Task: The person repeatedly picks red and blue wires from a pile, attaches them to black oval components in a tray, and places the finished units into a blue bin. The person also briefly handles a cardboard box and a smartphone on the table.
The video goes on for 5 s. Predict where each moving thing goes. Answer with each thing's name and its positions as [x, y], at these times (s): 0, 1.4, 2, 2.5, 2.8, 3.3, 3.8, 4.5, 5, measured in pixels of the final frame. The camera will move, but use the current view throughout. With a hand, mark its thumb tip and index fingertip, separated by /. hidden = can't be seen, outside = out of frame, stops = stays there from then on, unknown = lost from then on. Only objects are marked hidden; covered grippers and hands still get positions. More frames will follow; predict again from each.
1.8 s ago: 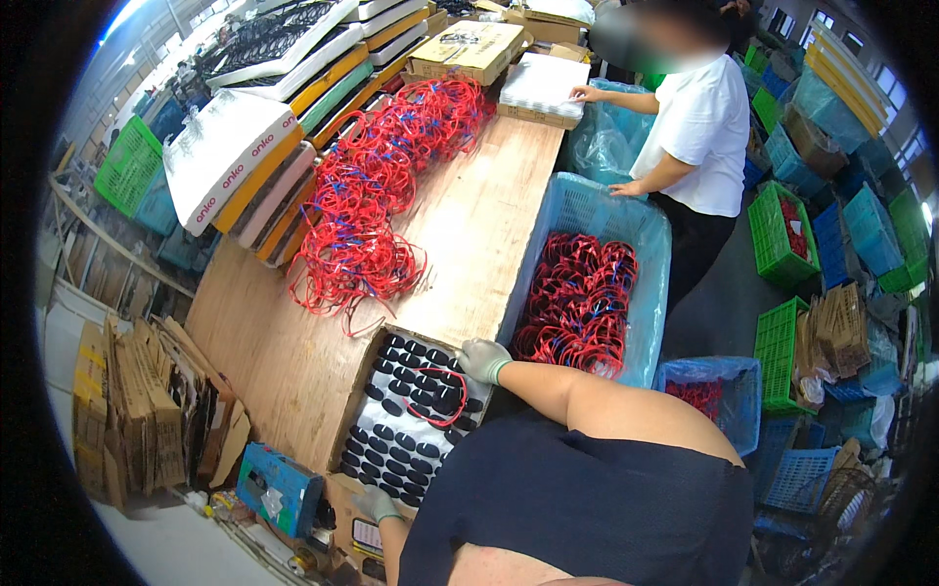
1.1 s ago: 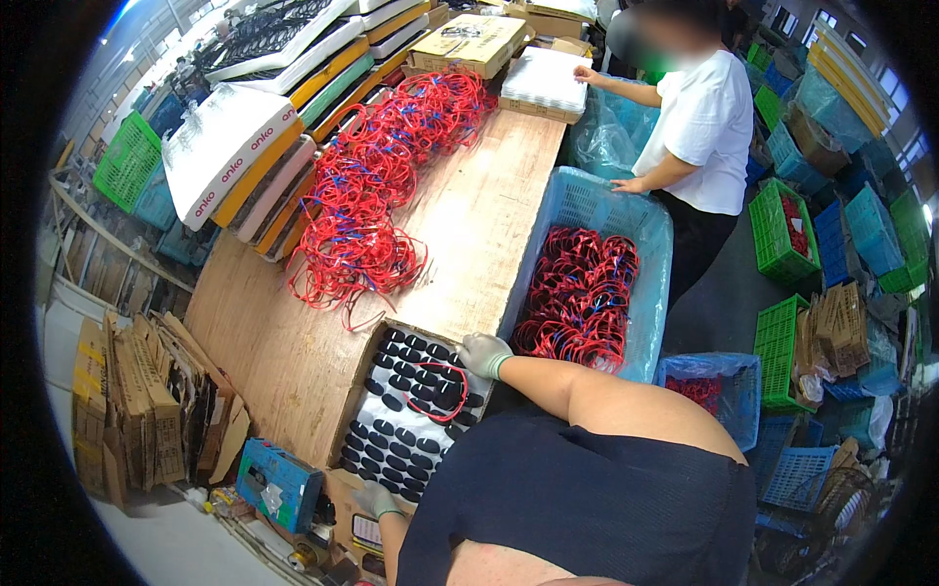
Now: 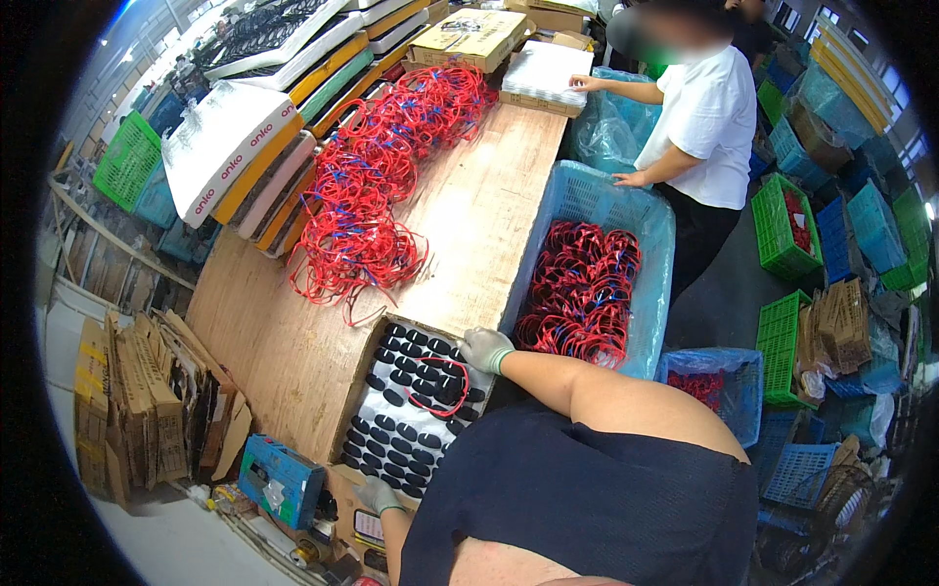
red sunglasses frame: [443, 390] [443, 390] [443, 390] [442, 375] [441, 374] [412, 385] [413, 423] [423, 360] [441, 395]
black oval lens: hidden hidden [390, 418] [388, 418] [391, 396] [381, 392] [390, 441] [405, 420] [402, 399]
left hand: [368, 480]/[360, 483] [370, 478]/[361, 480] [371, 476]/[367, 480] [386, 413]/[379, 411] [397, 395]/[388, 401] [390, 390]/[378, 392] [399, 447]/[388, 435] [392, 425]/[383, 416] [393, 402]/[393, 397]
right hand: [461, 342]/[471, 342] [462, 344]/[473, 343] [478, 383]/[463, 375] [475, 396]/[460, 387] [467, 403]/[445, 365] [442, 412]/[416, 388] [439, 445]/[407, 427] [440, 371]/[436, 371] [453, 410]/[457, 399]

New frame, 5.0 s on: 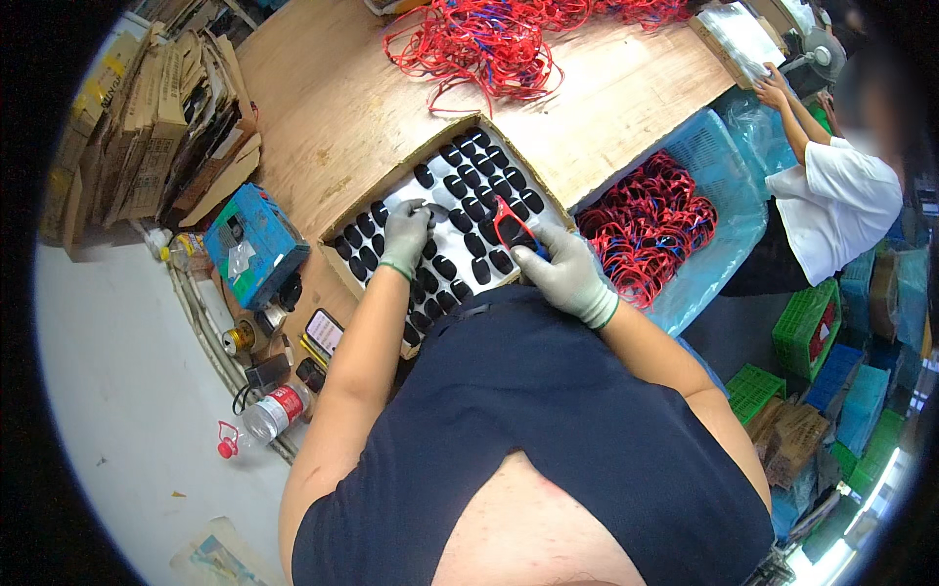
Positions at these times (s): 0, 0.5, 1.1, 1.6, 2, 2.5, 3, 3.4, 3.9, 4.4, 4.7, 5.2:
red sunglasses frame: [514, 231] [530, 244] [535, 225] [539, 216] [431, 270] [422, 228] [594, 144] [601, 139] stops
pile of red and blue sunglasses frames: [491, 40] [491, 40] [491, 40] [491, 40] [491, 40] [491, 40] [491, 40] outside outside outside outside [487, 12]
black oval lens: hidden hidden hidden [453, 272] [416, 275] [417, 239] hidden hidden hidden hidden hidden hidden
left hand: [427, 210]/[428, 205] [433, 207]/[436, 204] [430, 200]/[426, 208] [436, 254]/[448, 259] [429, 279]/[435, 255] [429, 257]/[427, 216] [434, 140]/[429, 123] [443, 62]/[441, 85] [419, 34]/[417, 46] [416, 50]/[398, 50] [388, 82]/[379, 63] [305, 151]/[299, 122]
right hand: [516, 254]/[522, 245] [533, 267]/[535, 261] [537, 251]/[536, 242] [554, 246]/[539, 230] [453, 301]/[424, 272] [450, 266]/[440, 252] [582, 165]/[584, 165] [518, 59]/[555, 64] outside outside outside [536, 5]/outside

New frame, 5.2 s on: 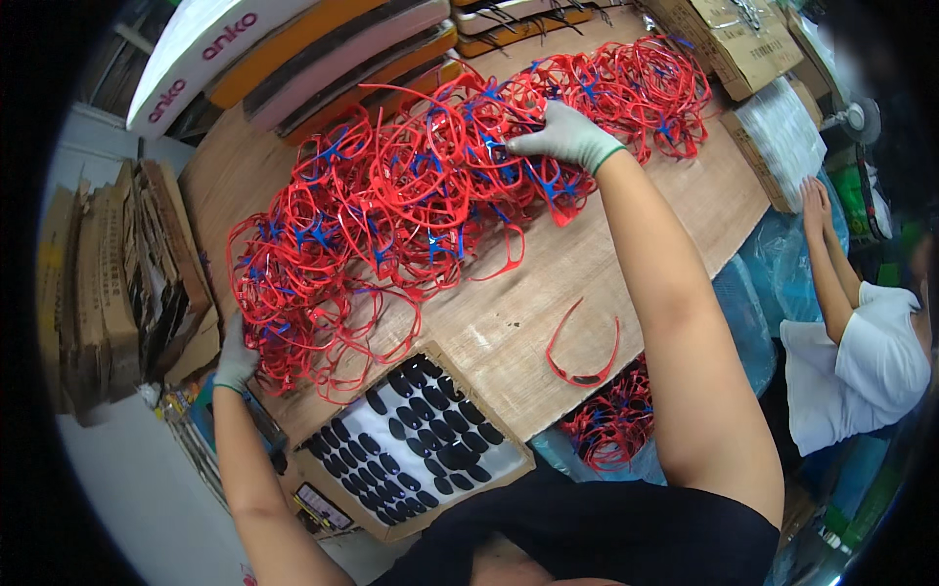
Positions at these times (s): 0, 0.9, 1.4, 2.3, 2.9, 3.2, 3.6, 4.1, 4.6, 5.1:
red sunglasses frame: [267, 318] [267, 318] [267, 318] [267, 318] [267, 318] [267, 318] [267, 318] [267, 318] [267, 318] [244, 332]
pile of red and blue sunglasses frames: [425, 198] [462, 210] [453, 201] [377, 281] [377, 281] [379, 265] [404, 245] [411, 232] stops
left hand: [260, 343]/[247, 307] [333, 265]/[335, 262] [238, 266]/[264, 269] [339, 513]/[341, 500] [326, 488]/[316, 472] [338, 407]/[268, 363] [327, 355]/[281, 346] [235, 365]/[221, 361] [237, 363]/[212, 351] [253, 309]/[265, 302]
right hand: [509, 149]/[512, 118] [491, 169]/[503, 136] [589, 327]/[609, 308] [389, 529]/[387, 516] [406, 539]/[407, 526] [428, 523]/[427, 509] [444, 498]/[443, 483] [447, 498]/[449, 484] [439, 508]/[441, 496] [448, 506]/[447, 492]

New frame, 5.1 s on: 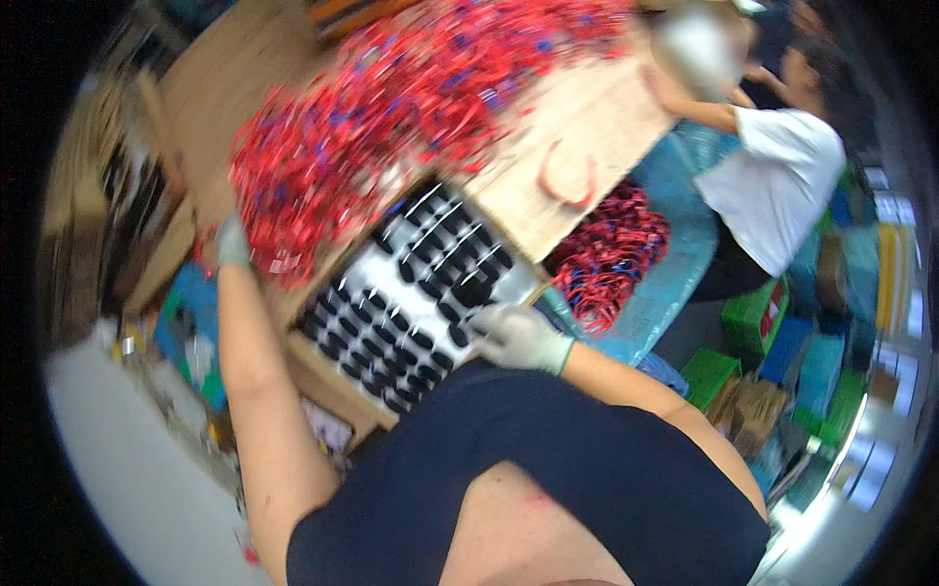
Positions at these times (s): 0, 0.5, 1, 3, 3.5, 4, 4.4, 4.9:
red sunglasses frame: [210, 249] [217, 242] [210, 254] [340, 404] [380, 394] [436, 389] [446, 369] [456, 397]
black oval lens: hidden hidden hidden hidden [360, 301] [444, 377] [449, 356] [443, 386]
left hand: [228, 206]/[238, 204] [236, 248]/[236, 255] [228, 219]/[239, 226] [355, 422]/[355, 407] [385, 407]/[379, 393] [416, 402]/[414, 383] [440, 377]/[445, 366] [435, 412]/[440, 402]
right hand: [479, 344]/[474, 330] [460, 313]/[454, 299] [497, 304]/[491, 289] [346, 281]/[349, 266] [369, 308]/[360, 298] [473, 388]/[441, 365] [461, 358]/[446, 333] [466, 384]/[451, 390]

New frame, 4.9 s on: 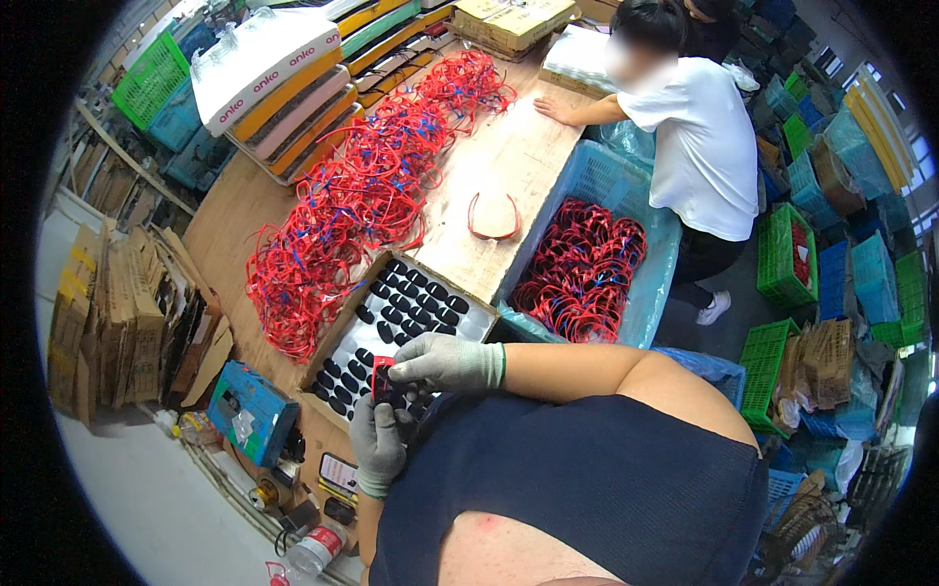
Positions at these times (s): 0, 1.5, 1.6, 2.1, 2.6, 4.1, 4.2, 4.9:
red sunglasses frame: [383, 381] [381, 383] [380, 380] [388, 377] [385, 367] [378, 379] [385, 374] [446, 388]
black oval lens: [383, 382] [380, 386] [380, 383] [393, 383] [385, 375] [381, 382] [387, 377] [447, 393]
left hand: [382, 404]/[394, 403] [382, 401]/[389, 388] [384, 399]/[390, 384] [388, 398]/[398, 396] [391, 391]/[395, 382] [393, 399]/[387, 385] [397, 396]/[390, 381] [450, 411]/[445, 391]
right hand: [392, 373]/[392, 386] [395, 394]/[388, 392] [395, 394]/[390, 392] [393, 382]/[397, 396] [406, 394]/[401, 375] [402, 394]/[386, 387] [409, 392]/[398, 388] [459, 398]/[441, 376]

